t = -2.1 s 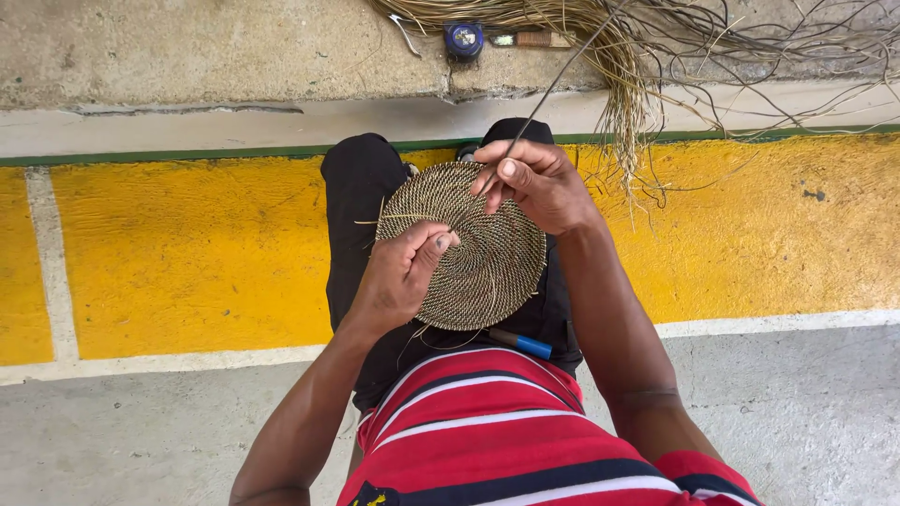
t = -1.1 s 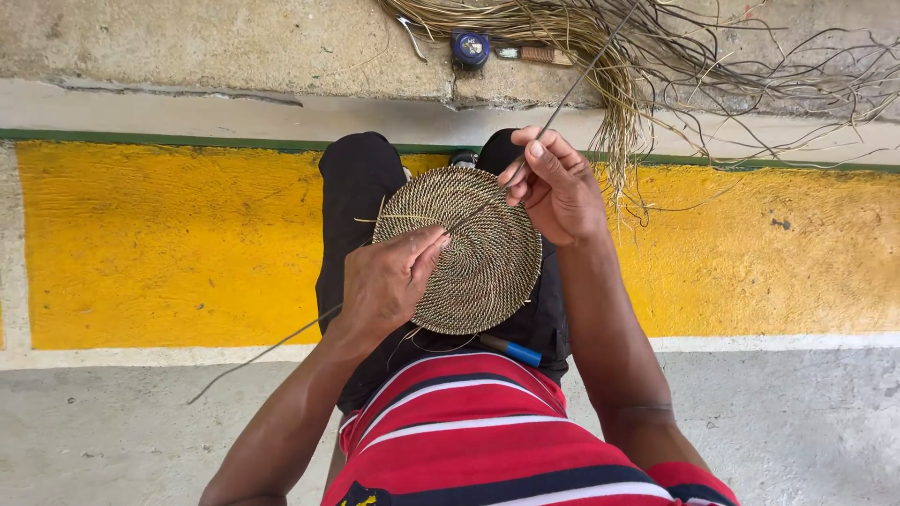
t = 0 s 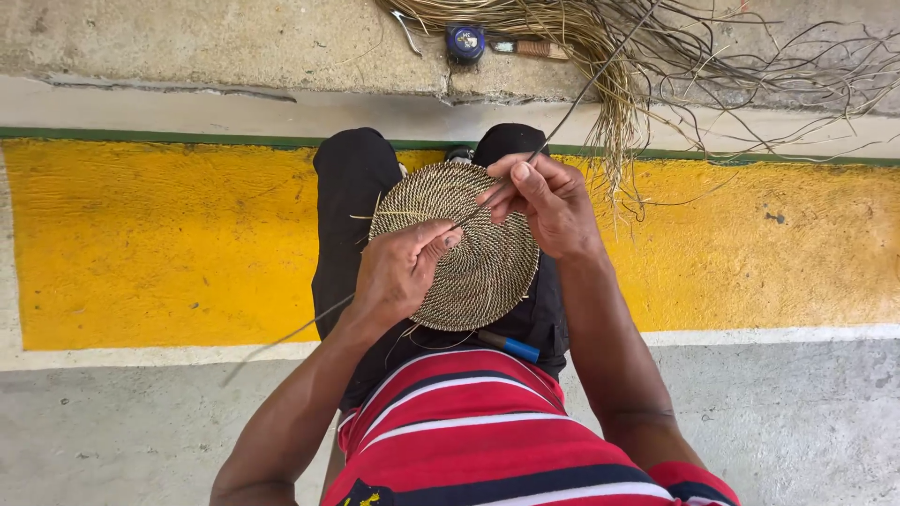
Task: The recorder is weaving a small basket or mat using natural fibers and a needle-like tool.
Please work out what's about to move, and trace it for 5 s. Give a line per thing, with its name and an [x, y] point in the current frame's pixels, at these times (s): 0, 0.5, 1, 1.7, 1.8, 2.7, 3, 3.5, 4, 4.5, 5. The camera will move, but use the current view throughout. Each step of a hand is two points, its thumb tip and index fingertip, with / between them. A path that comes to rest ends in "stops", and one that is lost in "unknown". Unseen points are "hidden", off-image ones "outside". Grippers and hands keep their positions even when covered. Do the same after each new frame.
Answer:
long dark fiber strand: [482, 207] [509, 195] [506, 188] [481, 203] [483, 201] [546, 157] [510, 191] [506, 171] [484, 172] [488, 214] [481, 199]
left hand: [458, 236]/[459, 223] [465, 241]/[475, 254] [455, 244]/[466, 251] [451, 241]/[449, 229] [446, 242]/[443, 226] [430, 259]/[435, 257] [436, 259]/[441, 245] [424, 228]/[426, 230] [432, 230]/[435, 234] [458, 249]/[464, 254] [440, 245]/[444, 248]
right hand: [524, 168]/[497, 170] [535, 181]/[514, 155] [573, 134]/[550, 113] [512, 166]/[495, 151] [510, 168]/[492, 151] [668, 62]/[651, 43] [576, 122]/[559, 101] [585, 109]/[570, 86] [494, 159]/[471, 161] [508, 197]/[484, 209] [490, 184]/[474, 192]

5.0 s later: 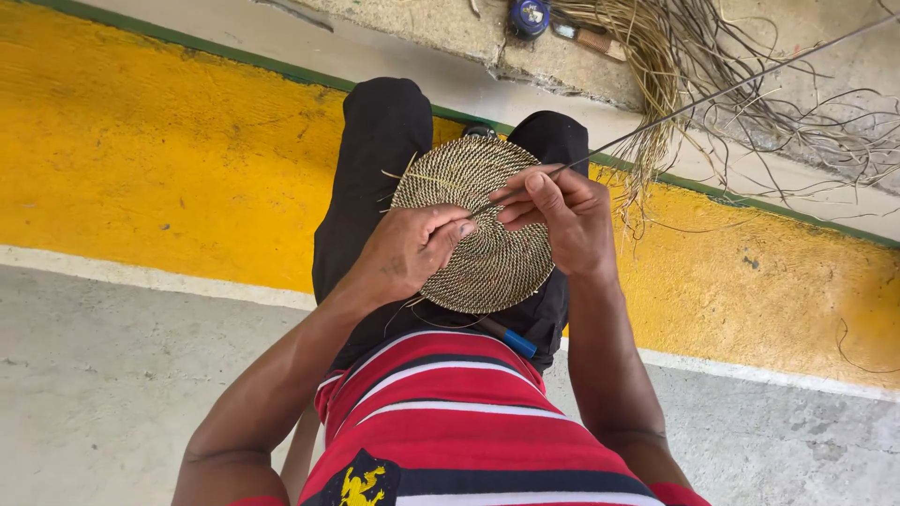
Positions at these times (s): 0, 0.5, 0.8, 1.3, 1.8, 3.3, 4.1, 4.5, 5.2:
long dark fiber strand: [523, 190] [505, 209] [504, 228] [498, 240] [535, 195] [573, 150] [357, 167] [252, 196] [114, 299]
left hand: [472, 228]/[471, 231] [459, 244]/[476, 238] [466, 260]/[480, 265] [447, 270]/[460, 267] [440, 244]/[457, 234] [374, 241]/[385, 242] [50, 233]/[71, 232] unknown
right hand: [536, 177]/[514, 181] [545, 184]/[513, 194] [534, 209]/[502, 222] [554, 204]/[529, 198] [556, 183]/[536, 166] [591, 147]/[572, 131] unknown

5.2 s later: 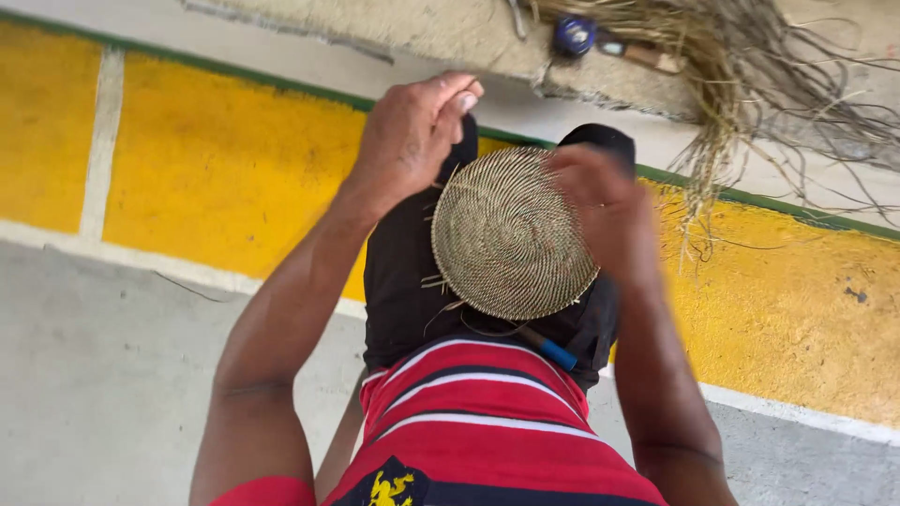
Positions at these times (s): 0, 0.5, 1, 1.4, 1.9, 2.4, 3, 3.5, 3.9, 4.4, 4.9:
round woven basket: [516, 232] [519, 210] [541, 176] [522, 174] [524, 177] [517, 178] [509, 184] [505, 178] [502, 176] [510, 174] [514, 180]
long dark fiber strand: [197, 292] [286, 233] [270, 284] [295, 313] [324, 270] [317, 251] [328, 234] [301, 241] [312, 246] [318, 237] [309, 244]
pale weaving fiber strip: [472, 197] [472, 197] [472, 197] [472, 197] [472, 197] [472, 197] [546, 133] [600, 257] [571, 289] [541, 299] [541, 299]
left hand: [468, 94]/[477, 89] [463, 148]/[452, 149] [461, 207]/[456, 223] [472, 222]/[476, 238] [454, 244]/[453, 235] [494, 251]/[492, 239] [499, 243]/[505, 236] [491, 247]/[505, 238] stops
right hand: [556, 180]/[551, 158] [594, 218]/[606, 201] [582, 92]/[588, 73] [503, 258]/[502, 233] [522, 259]/[518, 244] [516, 261]/[513, 248] [552, 190]/[530, 171] [675, 245]/[674, 268] [693, 236]/[683, 228] [524, 253]/[524, 241] [516, 257]/[515, 238]

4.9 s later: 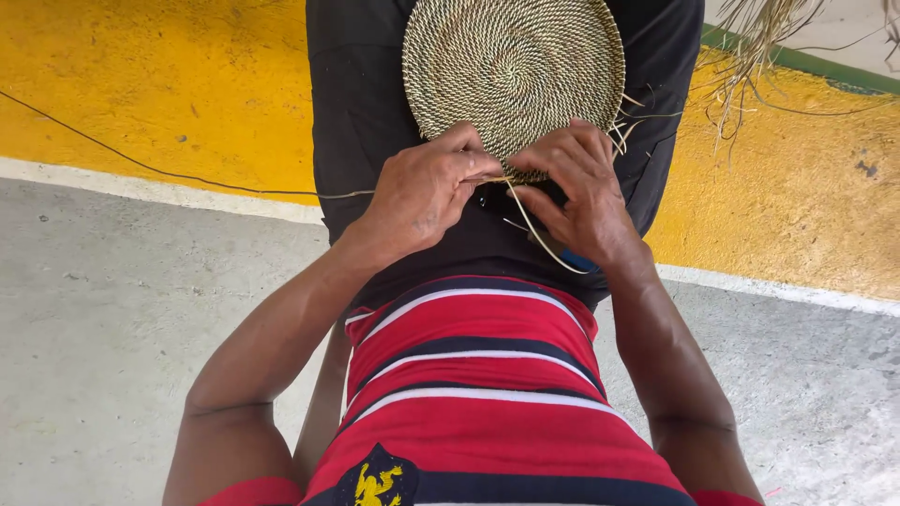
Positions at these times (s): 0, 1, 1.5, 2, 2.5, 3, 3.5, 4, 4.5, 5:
round woven basket: [513, 74] [505, 92] [508, 88] [505, 89] [511, 89] [524, 90] [538, 94] [526, 105] [516, 105] [526, 100]
long dark fiber strand: [239, 188] [230, 195] [236, 191] [235, 191] [232, 188] [230, 185] [222, 188] [254, 188] [261, 193] [246, 181]
pale weaving fiber strip: [548, 250] [565, 81] [659, 114] [746, 150] [722, 196] [566, 303] [521, 320] [534, 322] [508, 259] [548, 234]
left hand: [479, 183]/[500, 173] [515, 153]/[527, 147] [510, 164]/[528, 148] [508, 167]/[523, 154] [506, 180]/[528, 159] [489, 206]/[511, 188] [488, 214]/[490, 201] [489, 223]/[494, 208] [484, 223]/[489, 211] [515, 213]/[514, 189]
right hand: [515, 192]/[515, 169] [815, 231]/[843, 229] [543, 186]/[551, 183] [528, 182]/[540, 181] [521, 187]/[533, 180] [535, 189]/[526, 172] [510, 198]/[515, 181] [505, 214]/[505, 202] [506, 155]/[509, 148] [544, 210]/[547, 193]

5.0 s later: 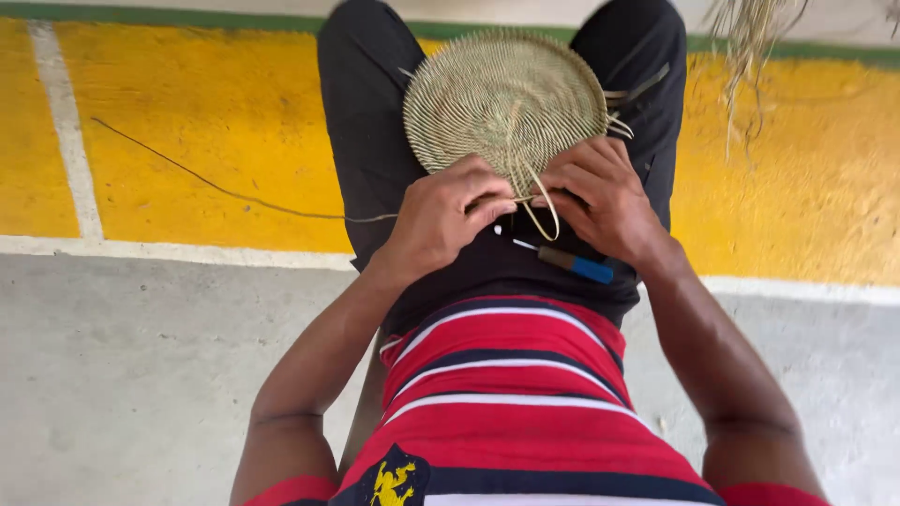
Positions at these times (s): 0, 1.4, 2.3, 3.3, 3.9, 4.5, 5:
round woven basket: [505, 112] [496, 123] [499, 124] [515, 123] [522, 113] [494, 126] [486, 123]
long dark fiber strand: [288, 212] [285, 202] [285, 176] [293, 195] [304, 202] [285, 182] [254, 150]
pale weaving fiber strip: [548, 225] [535, 156] [528, 165] [535, 252] [517, 201] hidden hidden
left hand: [512, 209]/[508, 189] [489, 185]/[494, 172] [499, 191]/[496, 175] [504, 200]/[521, 185] [503, 203]/[519, 185] [490, 182]/[504, 173] [476, 166]/[488, 150]
right hand: [541, 205]/[541, 189] [523, 190]/[532, 174] [523, 184]/[530, 168] [522, 141]/[523, 129] [505, 135]/[497, 116] unknown

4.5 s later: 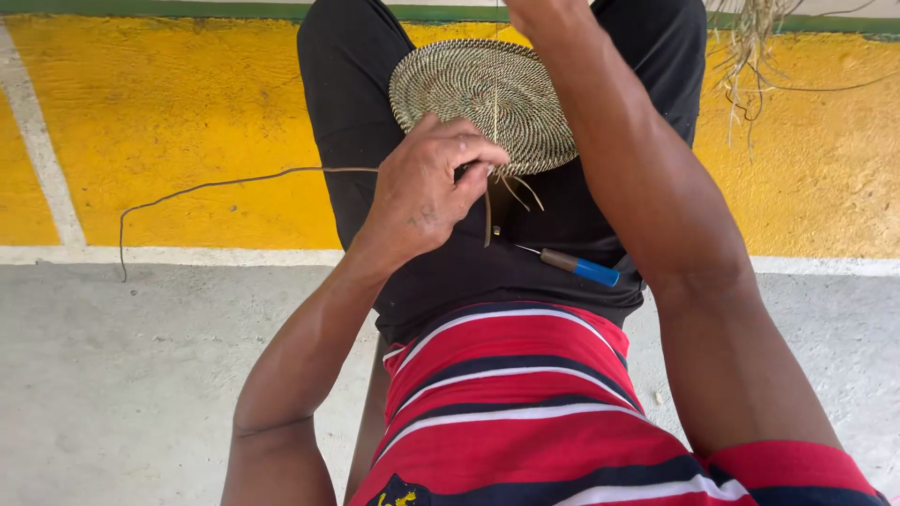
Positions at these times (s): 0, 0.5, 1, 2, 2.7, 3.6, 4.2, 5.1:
round woven basket: [489, 107] [481, 104] [470, 99] [458, 102] [468, 101] [482, 97] [492, 93] [483, 97]
long dark fiber strand: [267, 176] [230, 141] [214, 156] [206, 158] [213, 153] [245, 143] [259, 138] [231, 125]
pale weaving fiber strip: hidden hidden hidden [537, 28] [650, 114] [595, 238] [570, 171] [523, 49]
left hand: [487, 167]/[501, 157] [472, 151]/[484, 133] [481, 131]/[493, 127] [476, 133]/[489, 125] [476, 141]/[494, 128] [484, 160]/[503, 142] [491, 153]/[499, 136] [496, 107]/[493, 100]

